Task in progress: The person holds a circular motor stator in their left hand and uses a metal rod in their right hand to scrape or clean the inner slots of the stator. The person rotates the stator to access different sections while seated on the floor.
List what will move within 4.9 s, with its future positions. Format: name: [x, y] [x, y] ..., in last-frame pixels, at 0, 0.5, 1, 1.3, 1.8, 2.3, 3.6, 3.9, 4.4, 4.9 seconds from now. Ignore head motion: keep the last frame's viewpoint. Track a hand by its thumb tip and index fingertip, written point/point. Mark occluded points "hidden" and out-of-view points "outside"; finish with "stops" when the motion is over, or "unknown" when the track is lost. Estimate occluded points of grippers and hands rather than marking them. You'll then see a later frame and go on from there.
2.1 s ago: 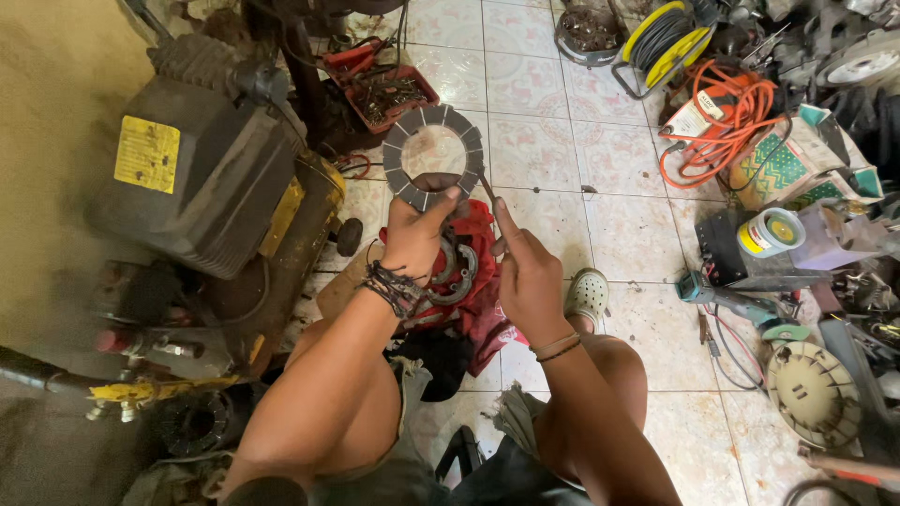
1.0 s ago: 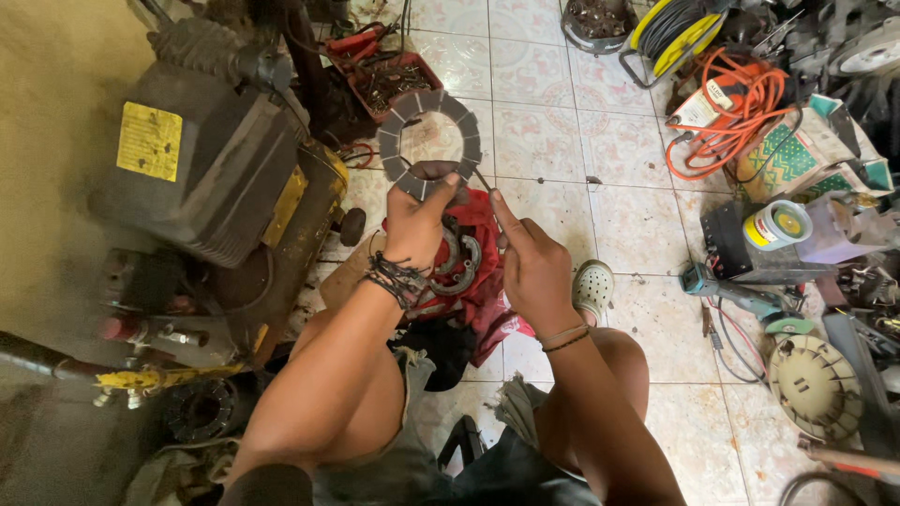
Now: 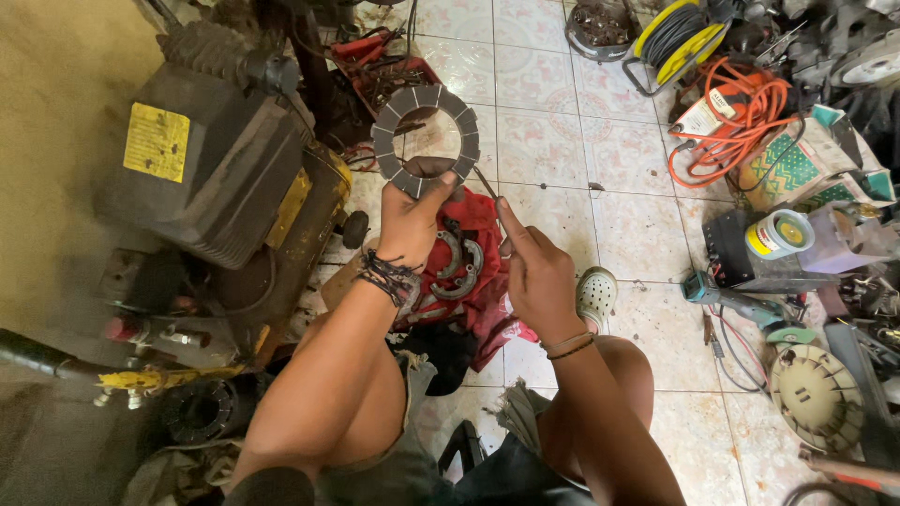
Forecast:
dark grooved ring disc: [426, 141] [426, 142] [450, 155] [447, 154] [458, 158] [437, 147] [425, 138] stops
left hand: [449, 173]/[451, 166] [452, 176]/[452, 170] [468, 188]/[469, 180] [465, 188]/[467, 180] [475, 194]/[476, 183] [459, 181]/[461, 173] [450, 176]/[452, 168] stops

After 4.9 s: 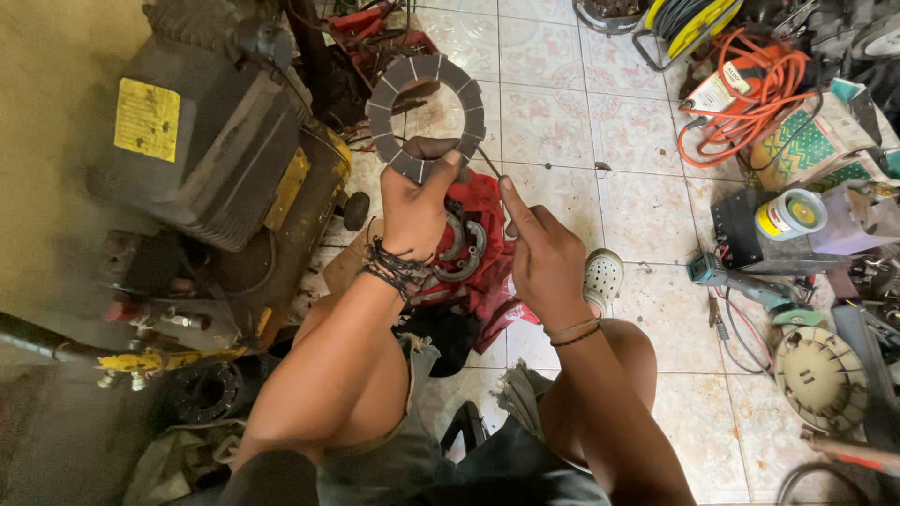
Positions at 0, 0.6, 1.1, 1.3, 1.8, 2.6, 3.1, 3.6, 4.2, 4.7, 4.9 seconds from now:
dark grooved ring disc: [426, 118] [408, 112] [420, 112] [431, 116] [431, 116] [396, 104] [431, 117] [455, 130] [404, 109] [429, 118] [431, 120]
left hand: [449, 153]/[455, 146] [433, 148]/[435, 137] [448, 150]/[450, 141] [457, 156]/[457, 147] [458, 155]/[459, 148] [426, 140]/[428, 130] [457, 154]/[458, 145] [471, 168]/[475, 160] [433, 147]/[434, 138] [456, 155]/[456, 149] [458, 158]/[457, 150]

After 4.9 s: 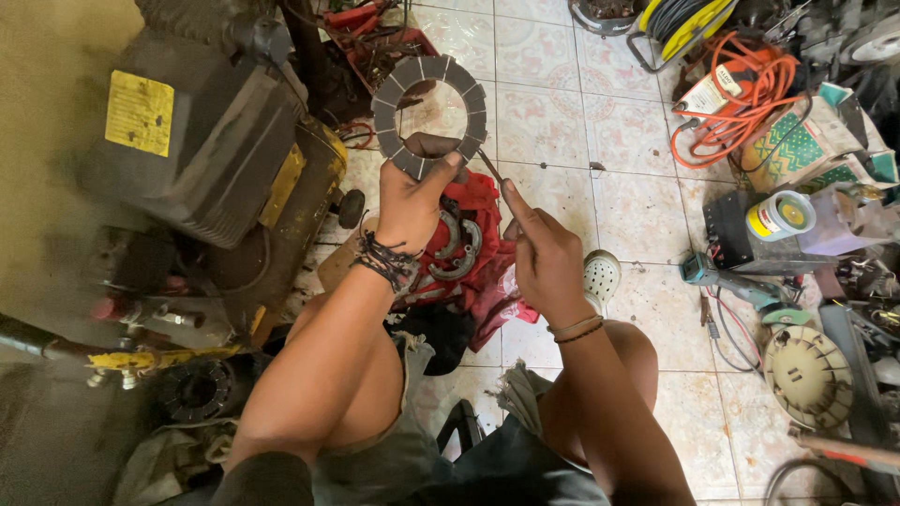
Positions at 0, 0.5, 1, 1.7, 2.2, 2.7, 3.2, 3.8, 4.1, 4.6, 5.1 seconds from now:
dark grooved ring disc: [429, 117] [443, 124] [397, 98] [478, 147] [460, 129] [447, 124] [444, 121] [446, 124] [445, 124] [445, 125] [430, 121]
thin metal hacksaw blade: [495, 171] [497, 167] [495, 171] [499, 166] [520, 164] [508, 163] [487, 171] [510, 164] [500, 166] [497, 164] [491, 165]
left hand: [456, 155]/[455, 147] [463, 160]/[465, 153] [426, 137]/[430, 124] [475, 167]/[482, 162] [474, 167]/[481, 158] [469, 164]/[470, 152] [467, 162]/[467, 152] [467, 164]/[470, 153] [464, 161]/[466, 153] [468, 165]/[468, 154] [457, 158]/[458, 150]
right hand: [528, 230]/[506, 188] [528, 226]/[505, 181] [531, 233]/[506, 186] [530, 222]/[511, 181] [540, 222]/[530, 178] [529, 220]/[516, 175] [520, 227]/[499, 186] [536, 218]/[520, 172] [527, 221]/[509, 177] [525, 222]/[507, 174] [524, 225]/[502, 179]

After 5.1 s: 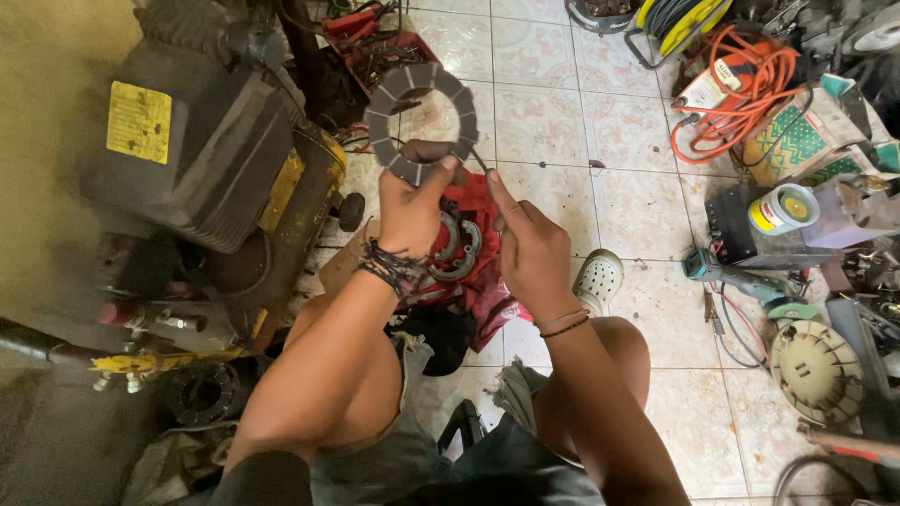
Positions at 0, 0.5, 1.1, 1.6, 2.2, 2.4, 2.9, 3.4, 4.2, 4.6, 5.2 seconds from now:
dark grooved ring disc: [422, 122] [405, 111] [429, 123] [444, 132] [421, 118] [459, 140] [511, 165] [501, 152] [473, 147] [467, 140] [456, 132]
thin metal hacksaw blade: [482, 164] [500, 161] [501, 166] [502, 169] [522, 162] [542, 194] [570, 190] [566, 189] [552, 182] [511, 172] [500, 169]
left hand: [450, 158]/[450, 151] [432, 152]/[433, 143] [450, 168]/[450, 159] [457, 172]/[459, 166] [445, 156]/[446, 146] [474, 180]/[477, 171] [485, 214]/[491, 204] [488, 199]/[494, 193] [482, 188]/[486, 178] [479, 179]/[481, 168] [473, 174]/[477, 165]
right hand: [517, 224]/[493, 178] [528, 219]/[510, 174] [533, 220]/[511, 179] [538, 217]/[510, 179] [537, 214]/[531, 167] [532, 204]/[558, 156] [552, 193]/[599, 152] [552, 200]/[591, 153] [549, 215]/[565, 165] [532, 234]/[522, 184] [523, 233]/[512, 183]

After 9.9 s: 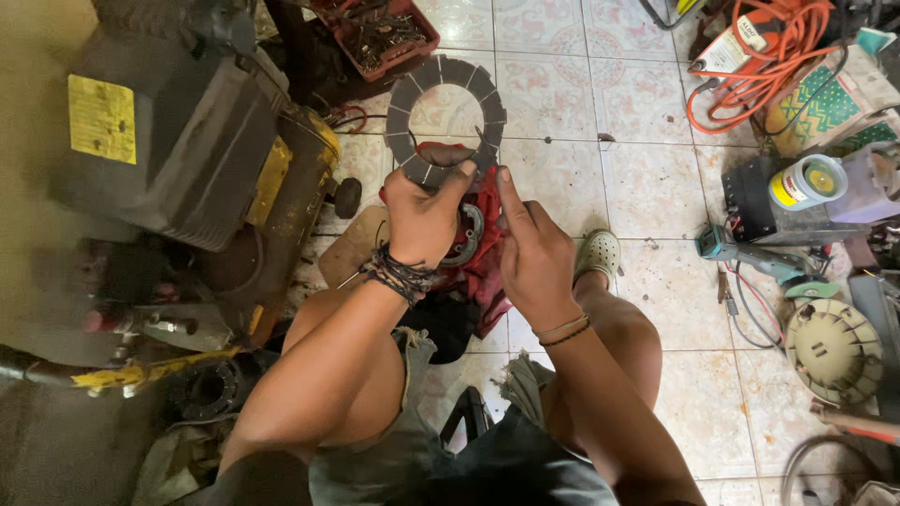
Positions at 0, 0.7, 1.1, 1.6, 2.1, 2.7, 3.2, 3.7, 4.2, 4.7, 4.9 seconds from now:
dark grooved ring disc: [446, 122] [445, 122] [442, 120] [459, 127] [448, 123] [464, 131] [465, 132] [439, 123] [458, 133] [454, 132] [394, 96]
thin metal hacksaw blade: [494, 159] [492, 158] [492, 157] [497, 153] [492, 156] [501, 151] [500, 149] [489, 153] [495, 147] [489, 146] [467, 160]
left hand: [465, 162]/[466, 151] [465, 161]/[468, 152] [464, 160]/[466, 151] [478, 170]/[481, 159] [469, 166]/[470, 156] [481, 170]/[485, 160] [484, 175]/[485, 165] [464, 160]/[467, 153] [479, 174]/[480, 168] [474, 174]/[476, 171] [423, 140]/[425, 133]
right hand: [523, 223]/[504, 176] [524, 223]/[503, 174] [524, 224]/[504, 173] [525, 220]/[508, 171] [519, 222]/[502, 172] [524, 218]/[513, 169] [527, 219]/[511, 165] [521, 227]/[501, 170] [524, 219]/[508, 163] [517, 219]/[500, 163] [510, 231]/[482, 175]

